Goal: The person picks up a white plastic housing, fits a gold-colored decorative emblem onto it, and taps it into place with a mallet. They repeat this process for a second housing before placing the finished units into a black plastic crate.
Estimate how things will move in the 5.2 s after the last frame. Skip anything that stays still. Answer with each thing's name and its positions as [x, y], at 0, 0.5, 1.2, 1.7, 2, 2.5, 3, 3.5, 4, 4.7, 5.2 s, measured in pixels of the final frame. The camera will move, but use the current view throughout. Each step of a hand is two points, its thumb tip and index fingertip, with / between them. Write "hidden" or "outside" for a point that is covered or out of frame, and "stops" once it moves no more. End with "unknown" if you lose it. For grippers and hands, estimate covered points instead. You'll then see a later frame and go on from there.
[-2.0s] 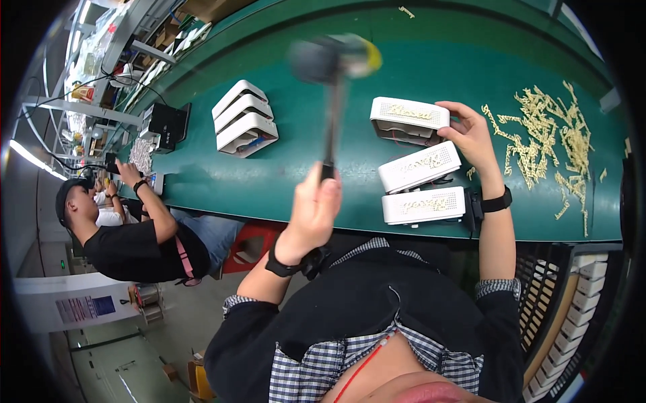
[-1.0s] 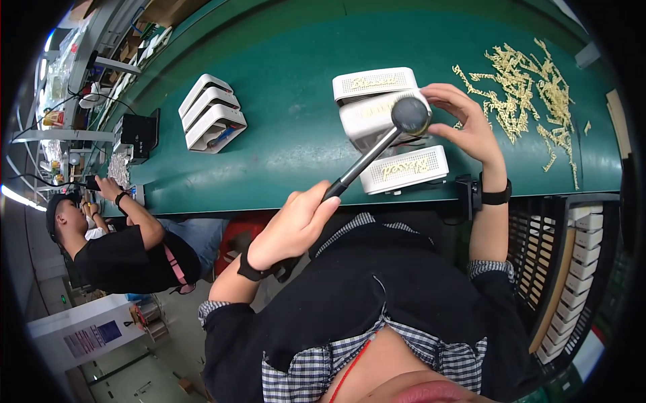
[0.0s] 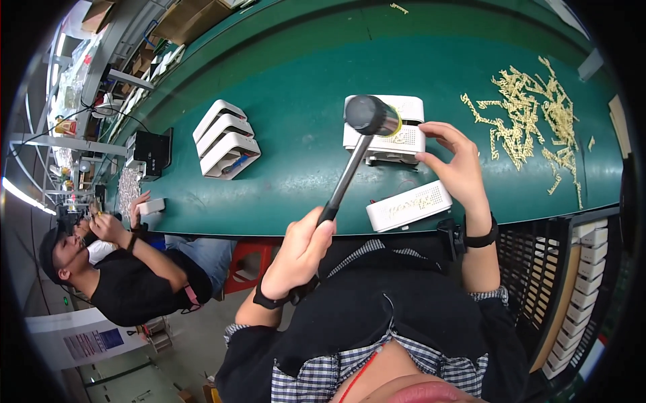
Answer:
mallet with black and yellow head: [345, 177] [335, 172] [341, 164] [323, 153] [301, 157] [333, 154] [357, 160] [317, 199] [312, 184] [357, 193] [364, 194]
white plastic housing: [386, 142] [383, 133] [382, 128] [382, 126] [379, 114] stops
white plastic housing: [409, 207] [409, 207] [409, 207] [409, 207] [403, 208] [401, 182] [392, 171] [396, 160] [395, 157] [395, 152] [395, 150]
left hand: [334, 218]/[331, 231] [326, 212]/[325, 224] [332, 206]/[330, 219] [315, 200]/[318, 216] [304, 202]/[310, 215] [325, 198]/[327, 212] [335, 193]/[333, 206] [312, 243]/[313, 252] [309, 225]/[308, 240] [329, 232]/[327, 240] [336, 231]/[332, 236]
right hand: [421, 153]/[421, 124] [420, 148]/[420, 120] [419, 146]/[419, 118] [422, 146]/[423, 118] [421, 202]/[419, 162] [405, 197]/[421, 170] [401, 187]/[411, 159] [400, 173]/[414, 148] [400, 171]/[414, 147] [402, 167]/[418, 143] [403, 166]/[420, 139]

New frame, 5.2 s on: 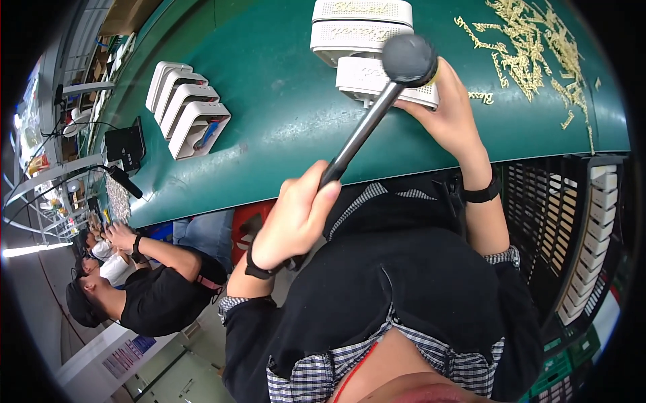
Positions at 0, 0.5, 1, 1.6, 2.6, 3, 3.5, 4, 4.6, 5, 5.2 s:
mallet with black and yellow head: [356, 139] [355, 145] [346, 125] [219, 123] [266, 131] stops
white plastic housing: [387, 83] [385, 82] [388, 81] [365, 120] [358, 145] [377, 155] [350, 152] [371, 131] [353, 137] [354, 100] [352, 98]
left hand: [329, 188]/[326, 195] [335, 189]/[330, 193] [337, 178]/[329, 185] [237, 157]/[243, 158] [353, 229]/[342, 194] [367, 260]/[353, 250] [322, 197]/[277, 130] [360, 194]/[330, 175] [362, 164]/[332, 123] [349, 130]/[300, 77] [345, 132]/[296, 80]
right hand: [399, 100]/[416, 68] [399, 98]/[417, 68] [400, 99]/[412, 64] [393, 157]/[386, 135] [371, 283]/[380, 289] [396, 326]/[400, 349] [380, 173]/[410, 131] [401, 197]/[420, 208] [372, 169]/[368, 142] [375, 105]/[372, 51] [373, 109]/[363, 56]

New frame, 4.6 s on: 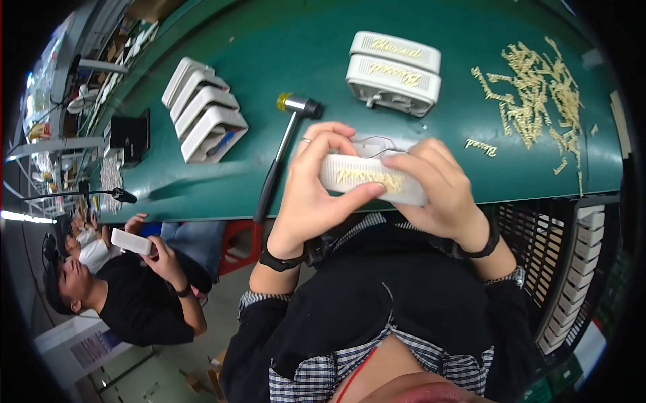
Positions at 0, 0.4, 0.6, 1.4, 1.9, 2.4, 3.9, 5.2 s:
white plastic housing: [396, 49] [396, 49] [396, 49] [396, 49] [396, 49] [396, 49] [570, 291] hidden
white plastic housing: [393, 85] [393, 85] [392, 88] [618, 225] [571, 222] [573, 221] hidden hidden
white plastic housing: [376, 171] [377, 135] [375, 133] [591, 240] [566, 230] [568, 236] hidden hidden
white plastic housing: [214, 135] [214, 135] [214, 135] [214, 135] [214, 135] [214, 135] [214, 135] [406, 135]
white plastic housing: [205, 108] [205, 108] [205, 108] [205, 108] [205, 108] [205, 108] [205, 108] [404, 93]
left hand: [382, 198]/[359, 156] [366, 163]/[330, 105] [362, 164]/[325, 107] [358, 173]/[327, 103] [361, 173]/[336, 111] [365, 181]/[344, 124] [204, 146]/[198, 118] [412, 162]/[414, 118]
right hand: [390, 203]/[393, 179] [394, 142]/[401, 91] [391, 145]/[392, 95] unknown

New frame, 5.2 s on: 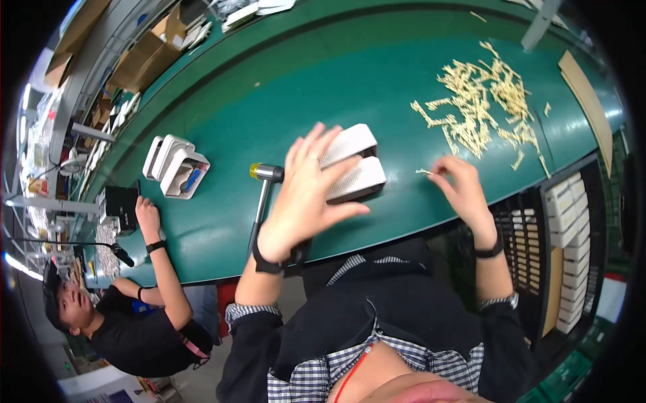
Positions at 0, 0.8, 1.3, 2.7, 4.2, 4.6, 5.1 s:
mallet with black and yellow head: [259, 212] [259, 212] [259, 212] [259, 212] [259, 212] [248, 205] [272, 192]
white plastic housing: [346, 146] [344, 148] [344, 148] [344, 148] [344, 148] [332, 140] [331, 140]
gold script emblem: [428, 173] [348, 141] [345, 145] hidden [337, 150] [330, 133] [328, 134]
left hand: [361, 203]/[355, 166] [331, 156]/[340, 145] [325, 167]/[339, 152] [350, 203]/[357, 192] [290, 215]/[270, 188] [249, 230]/[259, 235] [268, 216]/[279, 233]
right hand: [434, 180]/[438, 177] [385, 147]/[373, 132] [373, 164]/[357, 140] [385, 184]/[377, 157] [396, 168]/[377, 141] [367, 140]/[355, 115] [362, 144]/[350, 116]

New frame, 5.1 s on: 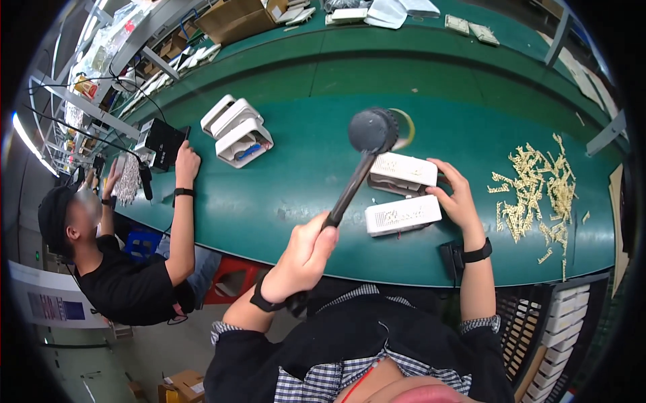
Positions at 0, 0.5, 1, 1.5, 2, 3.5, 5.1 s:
mallet with black and yellow head: [343, 201] [343, 212] [384, 205] [384, 203] [355, 242] [375, 258] [318, 214]
white plastic housing: [403, 173] [404, 182] [409, 171] [415, 168] [406, 180] [406, 180] [405, 190]
left hand: [331, 221]/[331, 240] [339, 234]/[330, 248] [369, 232]/[361, 244] [365, 235]/[357, 245] [331, 268]/[321, 275] [360, 281]/[350, 285] [317, 231]/[305, 230]
right hand: [428, 189]/[427, 160] [431, 194]/[431, 165] [437, 189]/[437, 164] [447, 186]/[446, 161] [438, 228]/[436, 182] [441, 235]/[444, 186] [412, 238]/[417, 204]

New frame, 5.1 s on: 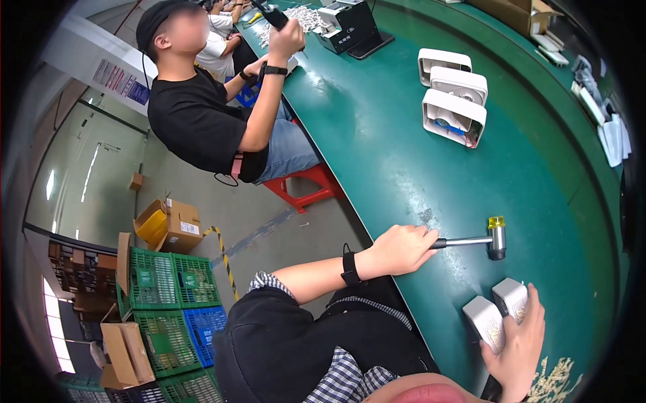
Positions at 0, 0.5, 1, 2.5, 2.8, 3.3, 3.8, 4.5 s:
mallet with black and yellow head: [449, 242] [443, 240] [463, 233] [449, 239] stops
white plastic housing: [453, 118] [453, 118] [453, 118] [453, 118] [455, 118] [455, 134] [465, 332] [474, 367]
white plastic housing: [458, 86] [458, 86] [458, 86] [458, 86] [462, 85] [452, 93] [492, 286] [502, 289]
left hand: [433, 250]/[426, 240] [432, 248]/[425, 238] [432, 239]/[426, 230] [422, 96]/[419, 59] [450, 115]/[457, 83] [442, 126]/[448, 109] [449, 323]/[461, 307] [490, 304]/[506, 283]

